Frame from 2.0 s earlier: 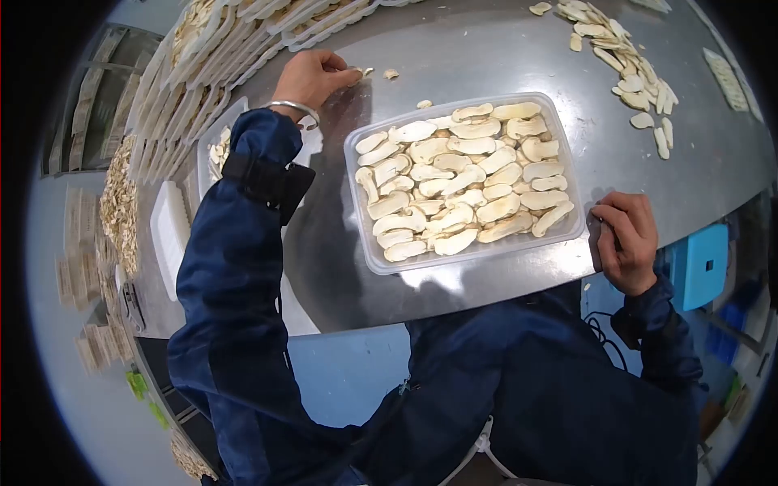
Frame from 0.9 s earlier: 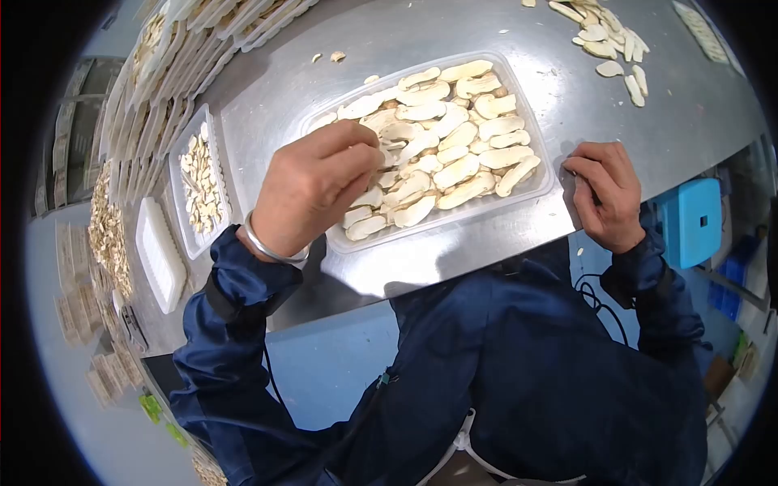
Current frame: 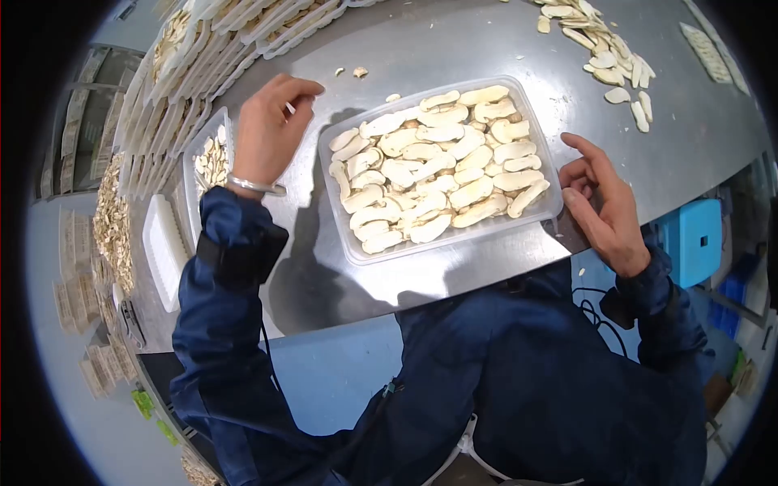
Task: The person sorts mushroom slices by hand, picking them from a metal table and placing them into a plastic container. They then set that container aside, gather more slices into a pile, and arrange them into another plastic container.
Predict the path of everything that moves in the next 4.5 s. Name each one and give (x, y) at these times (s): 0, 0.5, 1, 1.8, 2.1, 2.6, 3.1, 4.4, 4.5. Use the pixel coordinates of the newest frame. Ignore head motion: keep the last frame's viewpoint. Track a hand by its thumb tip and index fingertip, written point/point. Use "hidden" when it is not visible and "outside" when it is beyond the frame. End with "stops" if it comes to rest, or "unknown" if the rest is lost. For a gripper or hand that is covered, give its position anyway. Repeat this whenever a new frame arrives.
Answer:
clear plastic container of mushroom slices: (438, 168) (459, 186) (479, 195) stops
small oval mushroom piece: (393, 97) (393, 97) (393, 97) (344, 69) hidden hidden hidden hidden hidden
left hand: (308, 104)/(319, 92) (361, 72)/(364, 59) (378, 87)/(380, 87) (334, 71)/(336, 69) (339, 72)/(340, 68) (353, 76)/(359, 68) (361, 80)/(361, 72) (338, 93)/(332, 88) (354, 85)/(344, 81)
right hand: (575, 196)/(568, 142) (585, 201)/(572, 145) (600, 206)/(590, 151) (616, 186)/(613, 152) (617, 183)/(614, 156) (617, 183)/(615, 159) (617, 183)/(614, 162) (614, 174)/(608, 157) (613, 174)/(608, 155)

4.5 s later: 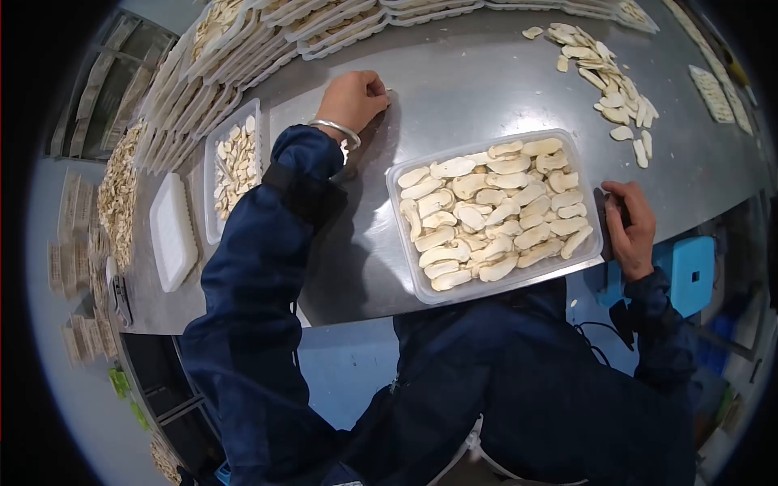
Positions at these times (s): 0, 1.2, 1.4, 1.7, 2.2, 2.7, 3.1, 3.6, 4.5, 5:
clear plastic container of mushroom slices: (495, 214) (421, 168) (407, 158) stops
pile of loose mushroom slices: (607, 80) (607, 80) (607, 80) (607, 80) (612, 81) (583, 95) (581, 113) (550, 131) stops
left hand: (388, 98)/(379, 93) (323, 236)/(307, 202) (300, 237)/(285, 211) (428, 283)/(442, 257) (594, 195)/(591, 156) (551, 156)/(535, 111) (559, 153)/(536, 109) (573, 204)/(587, 184) (588, 204)/(596, 204) (598, 225)/(605, 228)
right hand: (612, 203)/(608, 186) (544, 196)/(526, 144) (559, 186)/(535, 132) (663, 133)/(653, 101) (644, 103)/(634, 82) (616, 50)/(598, 24) (623, 85)/(593, 58) (668, 170)/(659, 150) (628, 153)/(629, 145) (626, 158)/(628, 148)

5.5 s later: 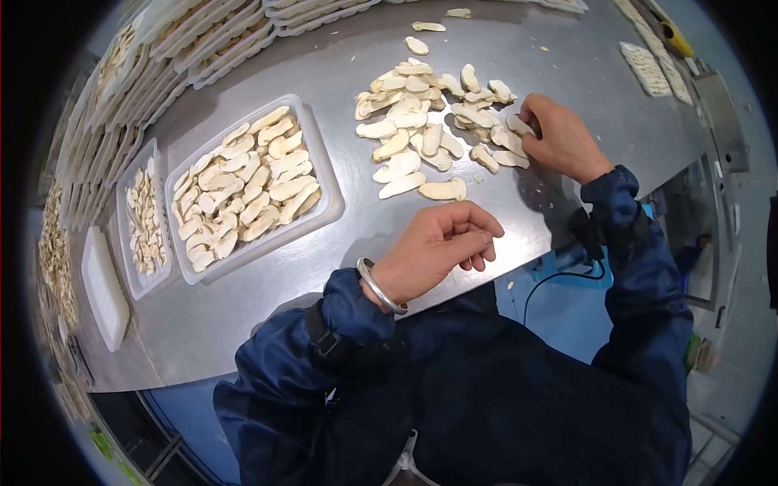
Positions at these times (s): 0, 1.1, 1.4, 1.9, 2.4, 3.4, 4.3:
left hand: (488, 236)/(500, 236) (454, 188)/(465, 172) (446, 189)/(467, 189) (444, 200)/(458, 176) (437, 192)/(455, 177) (452, 204)/(469, 201) (449, 203)/(463, 190)
right hand: (533, 134)/(534, 120) (520, 135)/(516, 119) (509, 100)/(497, 75) (535, 92)/(525, 89) (519, 106)/(513, 94) (445, 89)/(427, 73) (465, 86)/(456, 76)

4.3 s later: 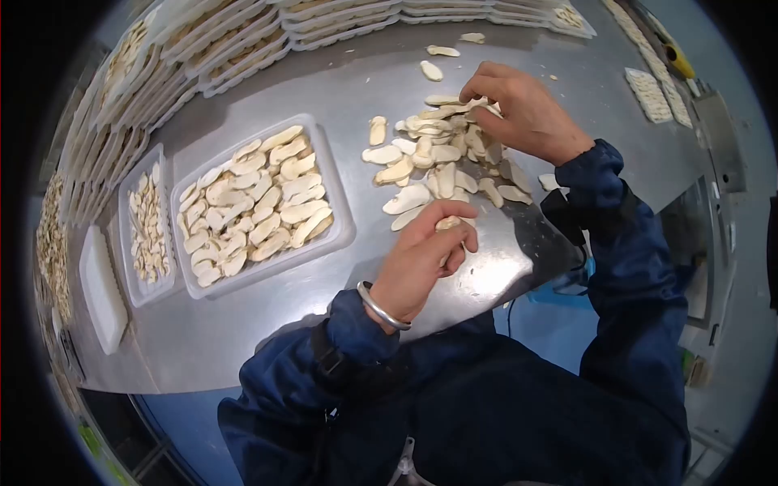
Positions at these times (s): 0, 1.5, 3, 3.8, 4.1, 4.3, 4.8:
small stack of mushroom slices: (451, 234) (490, 272) (476, 261) (459, 248) (494, 288) (496, 290) (477, 277)
left hand: (466, 228)/(478, 215) (502, 263)/(516, 260) (474, 215)/(508, 227) (446, 197)/(491, 209) (501, 245)/(526, 261) (507, 263)/(531, 271) (489, 238)/(509, 246)
right hand: (482, 110)/(473, 99) (484, 136)/(475, 124) (516, 191)/(511, 179) (495, 196)/(485, 176) (441, 151)/(407, 147) (428, 153)/(408, 146) (516, 142)/(509, 132)

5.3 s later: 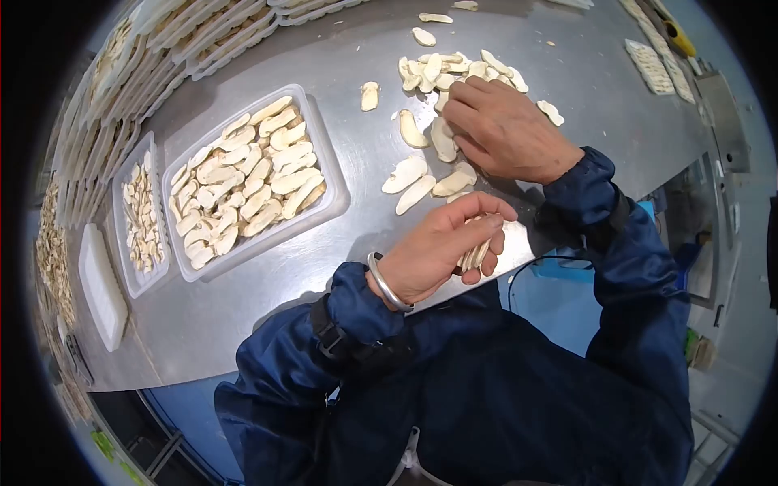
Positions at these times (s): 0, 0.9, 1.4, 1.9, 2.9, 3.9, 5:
small stack of mushroom slices: (477, 248) (467, 232) (449, 209) (454, 215) (442, 205) (430, 203) (440, 212)
left hand: (494, 218)/(512, 218) (487, 214)/(496, 205) (458, 188)/(468, 172) (455, 180)/(476, 165) (459, 194)/(460, 164) (453, 187)/(436, 144) (458, 193)/(467, 172)
right hand: (464, 130)/(463, 122) (461, 125)/(449, 116) (522, 120)/(518, 111) (519, 139)/(514, 129) (526, 194)/(530, 187) (548, 87)/(546, 81) (502, 85)/(499, 93)

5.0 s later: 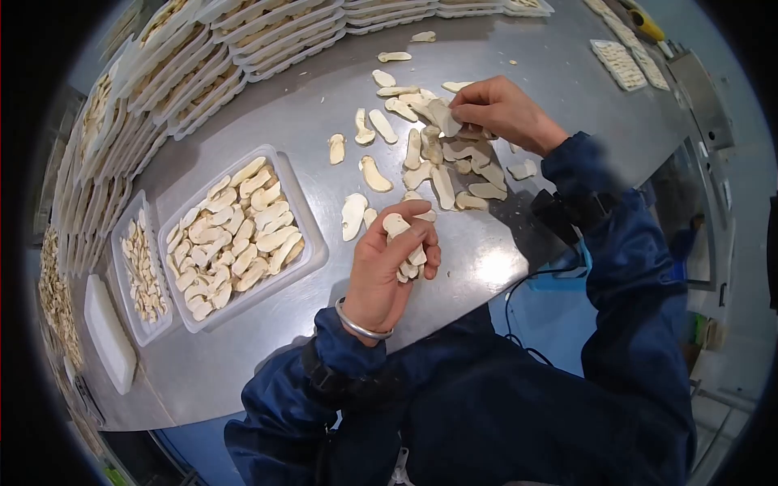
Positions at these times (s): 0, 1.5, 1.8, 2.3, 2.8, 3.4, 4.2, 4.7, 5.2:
small stack of mushroom slices: (406, 247) (425, 261) (424, 261) (428, 263) (434, 260) (431, 266) stops
left hand: (419, 227)/(428, 205) (427, 232)/(448, 221) (427, 233)/(448, 222) (429, 231)/(451, 218) (450, 262)/(460, 221) (445, 256)/(452, 236) (445, 256)/(451, 239) unknown
right hand: (457, 111)/(456, 118) (460, 107)/(456, 100) (454, 115)/(450, 106) (484, 180)/(472, 176) (492, 85)/(485, 75) (537, 91)/(538, 77) (507, 141)/(502, 127) (510, 139)/(505, 126) (503, 152)/(503, 133)

